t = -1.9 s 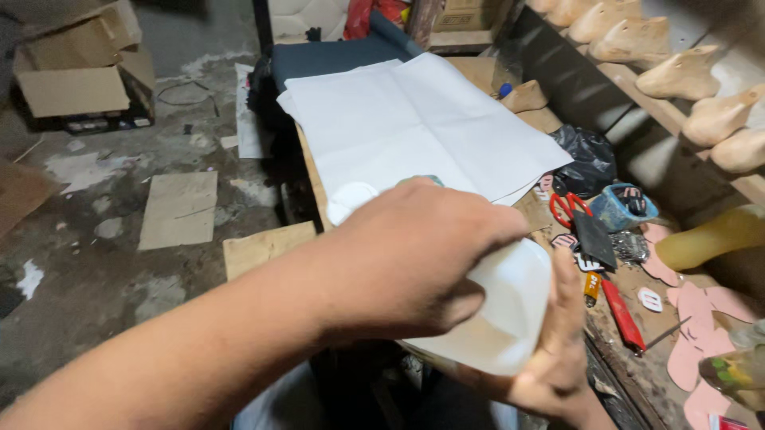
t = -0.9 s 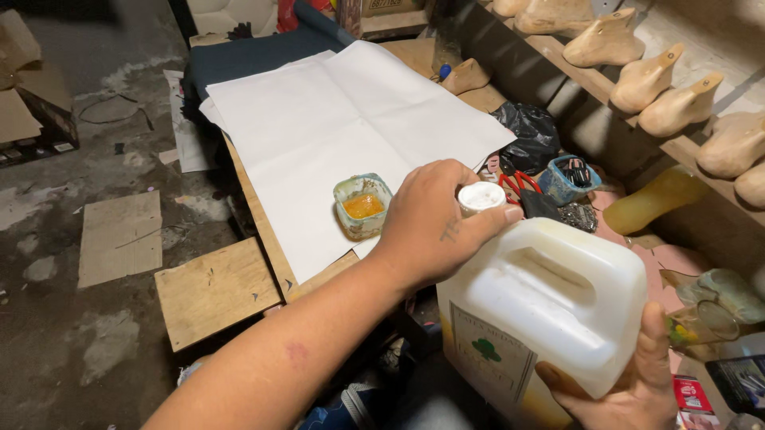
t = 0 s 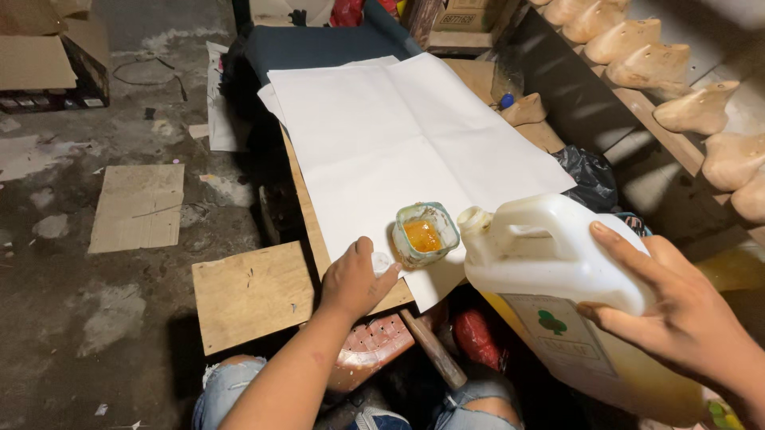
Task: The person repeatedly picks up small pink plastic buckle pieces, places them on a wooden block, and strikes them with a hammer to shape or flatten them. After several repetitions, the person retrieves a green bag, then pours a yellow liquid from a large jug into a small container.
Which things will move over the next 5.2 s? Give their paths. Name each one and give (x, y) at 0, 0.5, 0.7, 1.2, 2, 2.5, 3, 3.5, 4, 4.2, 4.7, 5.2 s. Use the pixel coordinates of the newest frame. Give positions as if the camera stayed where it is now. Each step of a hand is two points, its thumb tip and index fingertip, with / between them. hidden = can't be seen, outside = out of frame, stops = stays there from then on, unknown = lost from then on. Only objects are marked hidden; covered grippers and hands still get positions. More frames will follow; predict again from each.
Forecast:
large plastic jug of yellow liquid: (574, 305) (571, 279) (567, 272) (566, 262) (565, 263) (563, 261) (548, 288) (554, 301) (533, 348) (541, 366) (571, 402) outside
white jug cap: (380, 263) (386, 268) (387, 266) (389, 267) (387, 268) (368, 251) (398, 249) (434, 247) (480, 244) (497, 260) (549, 284) hidden
left hand: (397, 267)/(368, 254) (401, 274)/(373, 258) (403, 275)/(374, 260) (405, 275)/(376, 260) (402, 275)/(377, 259) (377, 254)/(370, 236) (417, 218)/(423, 194) (425, 214)/(439, 190) (477, 256)/(487, 231) (497, 278)/(513, 252) (559, 302)/(565, 282) (651, 396)/(679, 337)
right hand: (595, 316)/(599, 232) (591, 284)/(565, 204) (584, 274)/(546, 199) (583, 259)/(539, 194) (576, 259)/(536, 195) (571, 260)/(532, 193) (567, 295)/(575, 212) (582, 322)/(617, 246) (563, 393)/(619, 316) (569, 416)/(642, 349) outside/(690, 404) outside

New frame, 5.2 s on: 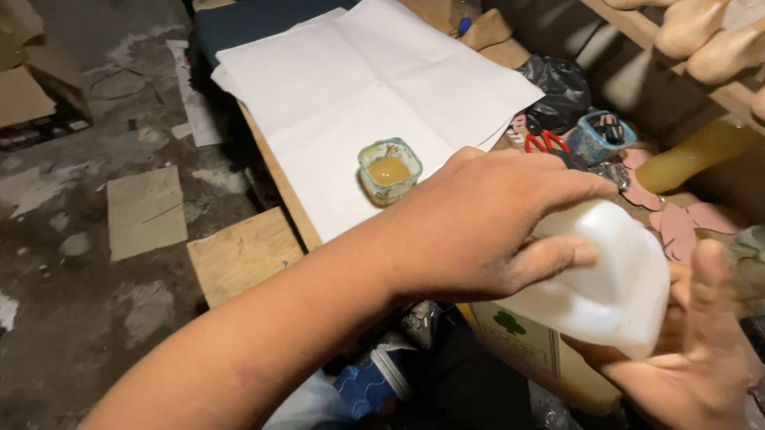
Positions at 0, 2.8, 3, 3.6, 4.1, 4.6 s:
large plastic jug of yellow liquid: (568, 305) outside stops
small wooden-handled brush: hidden outside outside outside (576, 402) (510, 293)
right hand: (585, 332)/(706, 237) outside outside outside outside/(583, 417) (515, 279)/(508, 279)

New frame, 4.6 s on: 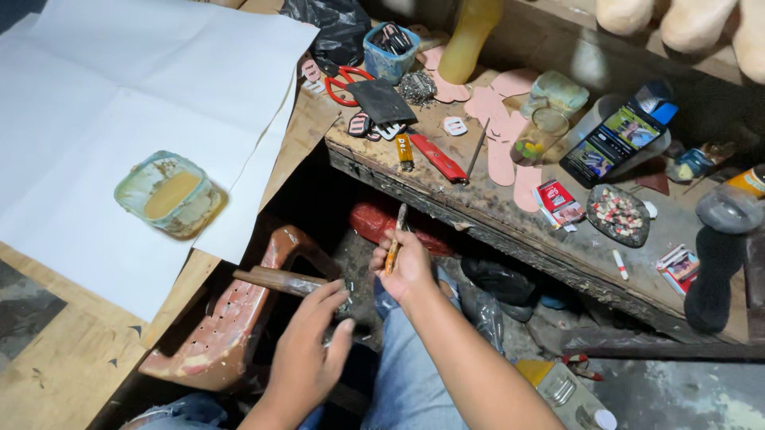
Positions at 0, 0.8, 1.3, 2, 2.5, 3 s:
small wooden-handled brush: (394, 240) (436, 239) (381, 216) (372, 201) (409, 221) (408, 233)
left hand: (345, 327)/(339, 295) (447, 284)/(434, 248) (416, 240)/(375, 219) (403, 239)/(359, 206) (433, 267)/(395, 227) (430, 260)/(410, 232)
right hand: (392, 225)/(387, 229) (435, 243)/(421, 250) (385, 202)/(377, 210) (379, 190)/(365, 191) (404, 219)/(389, 220) (427, 230)/(400, 213)

